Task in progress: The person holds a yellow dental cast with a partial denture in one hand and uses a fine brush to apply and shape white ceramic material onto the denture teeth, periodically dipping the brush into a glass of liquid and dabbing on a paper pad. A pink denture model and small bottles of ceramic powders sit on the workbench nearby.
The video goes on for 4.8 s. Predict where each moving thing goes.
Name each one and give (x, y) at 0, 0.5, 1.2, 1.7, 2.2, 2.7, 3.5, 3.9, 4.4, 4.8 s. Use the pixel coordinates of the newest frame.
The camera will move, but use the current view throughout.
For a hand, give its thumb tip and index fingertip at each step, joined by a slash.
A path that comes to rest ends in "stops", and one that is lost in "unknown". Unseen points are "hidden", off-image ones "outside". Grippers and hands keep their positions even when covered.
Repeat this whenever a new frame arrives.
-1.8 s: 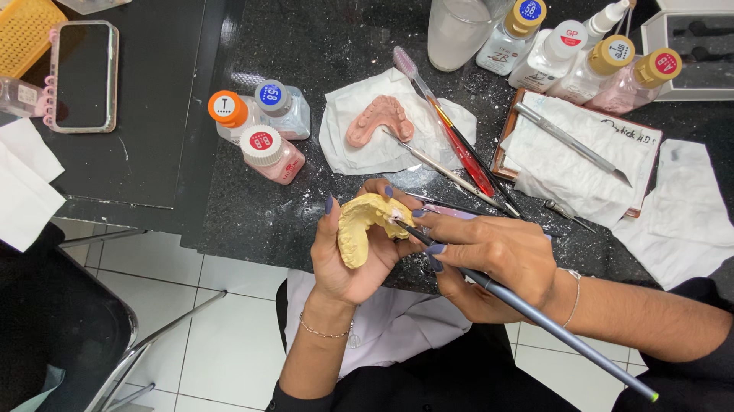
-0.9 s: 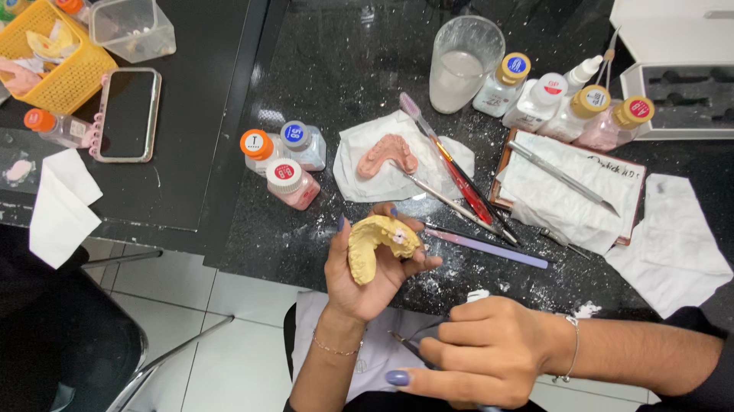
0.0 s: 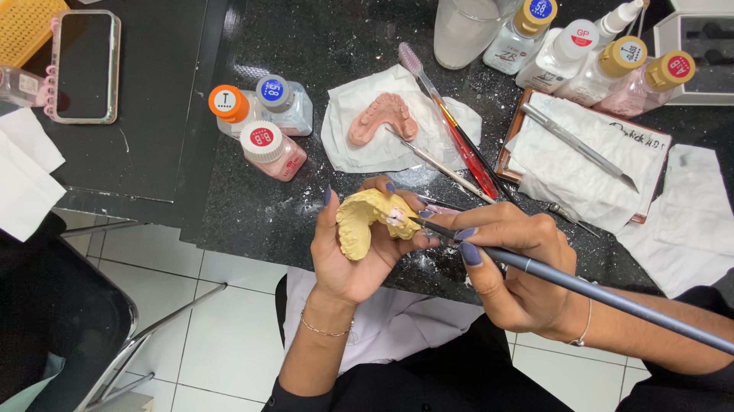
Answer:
yellow dental cast: (365, 209) (363, 208) (362, 209) (362, 209) (360, 210) (357, 210) (353, 210) (348, 215) (346, 211) (351, 208)
blue-grey handled brush: (579, 287) (559, 300) (559, 301) (553, 300) (636, 253) (554, 102) (461, 165) stops
left hand: (328, 190)/(384, 190) (323, 191)/(380, 190) (324, 192)/(380, 192) (322, 194)/(377, 193) (320, 194)/(376, 197) (318, 192)/(374, 198) (314, 192)/(368, 194) (308, 197)/(368, 202) (308, 192)/(364, 197) (314, 190)/(369, 194)
right hand: (468, 247)/(481, 230) (442, 255)/(467, 236) (443, 253)/(466, 236) (440, 246)/(452, 228) (513, 212)/(545, 186) (489, 132)/(493, 147) (437, 169)/(463, 166) (439, 173)/(452, 158) (495, 139)/(508, 133) (433, 181)/(446, 168)

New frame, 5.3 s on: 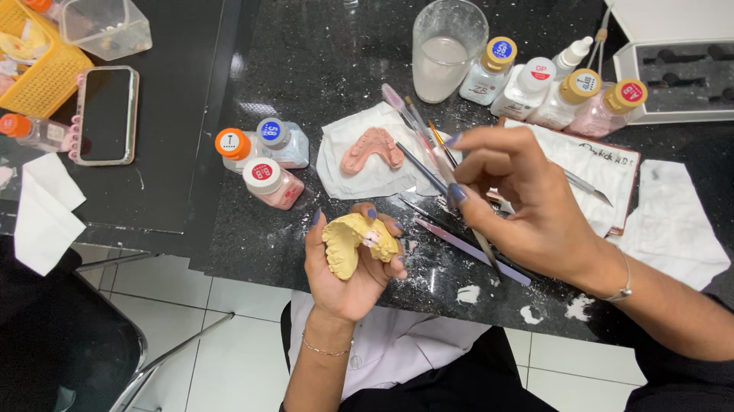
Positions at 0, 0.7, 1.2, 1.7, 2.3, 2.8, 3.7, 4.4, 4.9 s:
yellow dental cast: (351, 232) (352, 238) (352, 244) (360, 245) (361, 243) (362, 244) (366, 237) stops
white-handled fine brush with black end: (459, 200) (573, 231) (568, 242) (563, 262) (565, 275) (563, 273) (571, 283) (570, 293) (575, 304)
left hand: (316, 214)/(367, 218) (315, 221)/(371, 218) (314, 228)/(371, 227) (323, 226)/(380, 231) (324, 224)/(379, 229) (327, 226)/(381, 232) (333, 216)/(384, 222) (331, 216)/(384, 215) (329, 216)/(382, 215)
right hand: (457, 196)/(453, 150) (469, 250)/(454, 239) (450, 258)/(444, 246) (447, 267)/(443, 254) (440, 269)/(439, 259) (437, 269)/(439, 258) (455, 266)/(455, 260) (454, 258)/(454, 256) (448, 269)/(451, 262)

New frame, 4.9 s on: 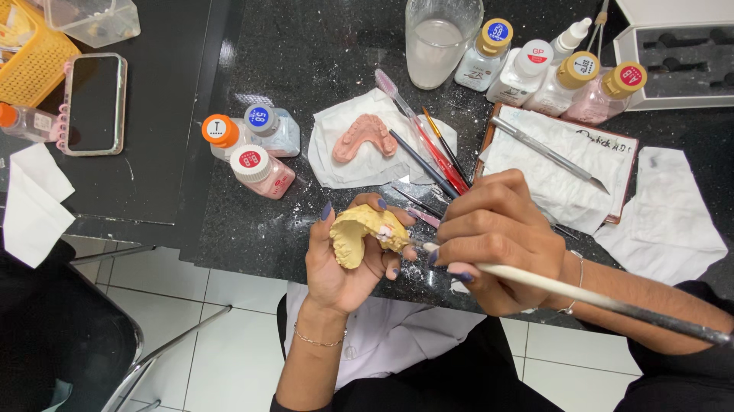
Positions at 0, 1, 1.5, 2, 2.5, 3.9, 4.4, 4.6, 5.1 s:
yellow dental cast: (359, 224) (363, 224) (365, 222) (372, 230) (370, 232) (372, 234) (362, 230) stops
white-handled fine brush with black end: (568, 291) (552, 326) (544, 327) (512, 356) (496, 334) (507, 337) (506, 334) (505, 340) (515, 340)
left hand: (324, 207)/(377, 206) (328, 207)/(380, 205) (332, 206)/(383, 201) (339, 219)/(385, 200) (333, 224)/(386, 207) (337, 231)/(387, 210) (328, 214)/(378, 209) stops
right hand: (442, 259)/(445, 252) (440, 278)/(444, 269) (441, 281)/(443, 269) (487, 356)/(473, 321) (452, 316)/(451, 287) (470, 324)/(465, 295) (487, 329)/(476, 302) (488, 337)/(473, 308) (468, 338)/(472, 321)

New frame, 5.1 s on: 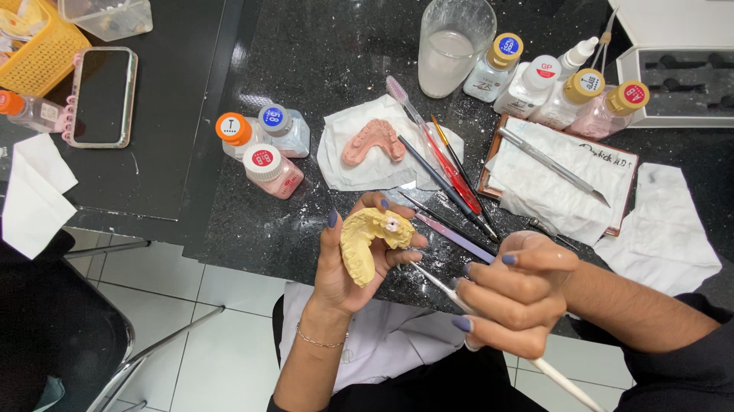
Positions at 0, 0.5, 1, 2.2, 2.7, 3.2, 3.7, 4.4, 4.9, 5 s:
white-handled fine brush with black end: (516, 346) (493, 330) (489, 328) (469, 324) (481, 320) (480, 324) stops
right hand: (470, 342)/(474, 326) (450, 317)/(447, 284) (442, 312)/(439, 278) (414, 282)/(419, 264) (424, 284)/(427, 266) (425, 287)/(428, 269) (427, 286)/(429, 266) (425, 286)/(428, 268) stops

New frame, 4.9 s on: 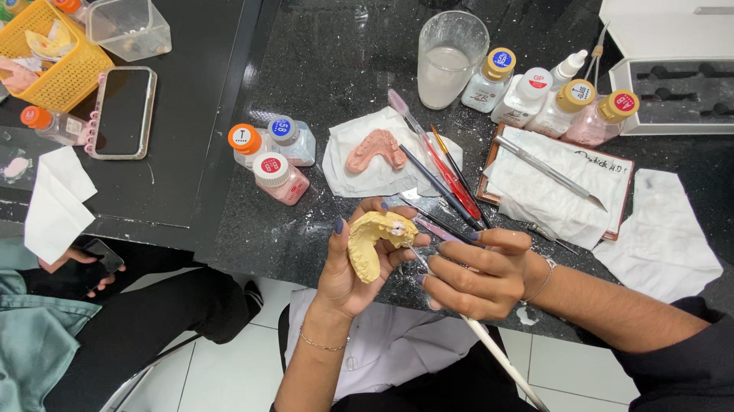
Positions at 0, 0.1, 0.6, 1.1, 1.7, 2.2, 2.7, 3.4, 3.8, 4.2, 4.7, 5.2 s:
white-handled fine brush with black end: (479, 332) (481, 331) (482, 330) (483, 328) (487, 325) (485, 327) (483, 326) (483, 326) (482, 326) (481, 327) (495, 329) (507, 331)
right hand: (427, 296)/(431, 281) (426, 294)/(431, 278) (428, 297)/(431, 279) (428, 292)/(432, 277) (432, 290)/(434, 275) (432, 293)/(430, 276) (428, 292)/(430, 273) (427, 291)/(430, 274) (427, 292)/(429, 275) (428, 292)/(430, 274) (439, 287)/(438, 282) (446, 292)/(444, 281)

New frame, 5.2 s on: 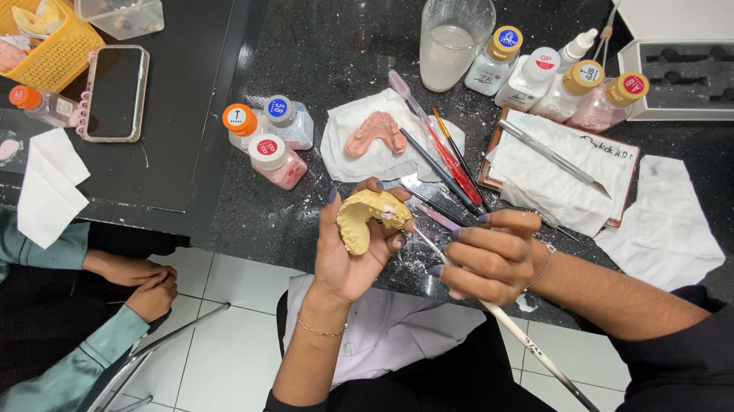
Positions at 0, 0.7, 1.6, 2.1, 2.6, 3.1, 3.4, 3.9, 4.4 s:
white-handled fine brush with black end: (505, 318) (498, 318) (476, 307) (476, 308) (482, 315) (556, 246) (462, 190) (417, 193) (417, 193)
right hand: (444, 279)/(443, 268) (434, 284)/(434, 262) (423, 259)/(417, 249) (422, 261)/(420, 249) (421, 265)/(421, 252) (483, 200)/(503, 197) (450, 172)/(427, 149) (453, 183)/(460, 169) (449, 190)/(467, 174)

